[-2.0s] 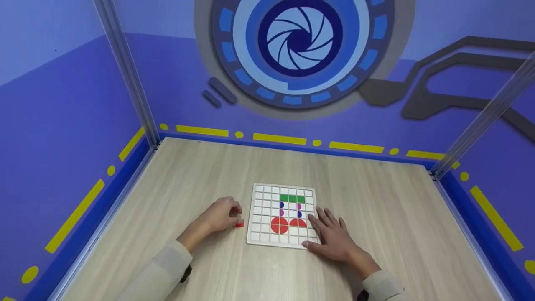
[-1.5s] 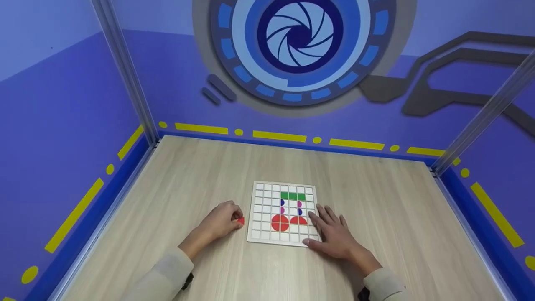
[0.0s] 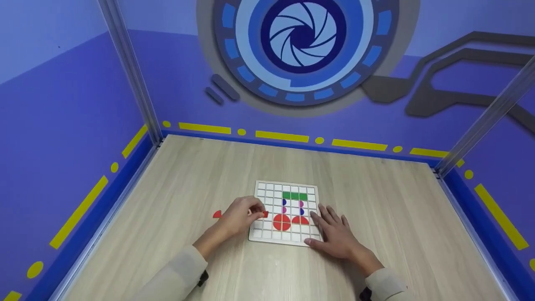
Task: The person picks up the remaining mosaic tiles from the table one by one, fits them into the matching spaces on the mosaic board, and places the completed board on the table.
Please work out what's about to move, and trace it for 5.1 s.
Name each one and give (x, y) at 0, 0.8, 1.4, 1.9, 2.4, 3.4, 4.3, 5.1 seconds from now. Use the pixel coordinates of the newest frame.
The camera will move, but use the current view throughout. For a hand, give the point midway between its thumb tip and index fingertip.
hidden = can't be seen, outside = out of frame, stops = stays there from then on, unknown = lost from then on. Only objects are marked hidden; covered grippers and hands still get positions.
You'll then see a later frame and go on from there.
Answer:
red quarter-circle tile: (265, 214) (296, 223) (298, 226) (297, 231) (296, 233) (297, 230) stops
left hand: (268, 217) (297, 227) stops

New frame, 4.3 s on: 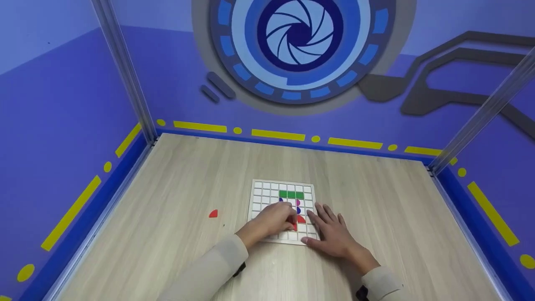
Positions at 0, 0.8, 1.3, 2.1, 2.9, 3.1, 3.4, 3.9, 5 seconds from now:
left hand: (297, 229) (296, 228) (291, 225) (243, 205) (218, 211) (218, 214) (218, 215) (222, 216) (226, 217)

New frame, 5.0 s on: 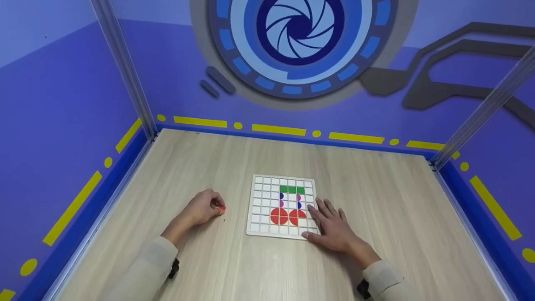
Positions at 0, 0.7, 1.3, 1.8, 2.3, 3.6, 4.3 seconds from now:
red quarter-circle tile: (222, 208) (235, 205) (276, 202) (293, 210) (303, 215) (304, 222) hidden
left hand: (227, 212) (239, 209) (280, 205) (295, 212) (304, 217) (308, 225) unknown

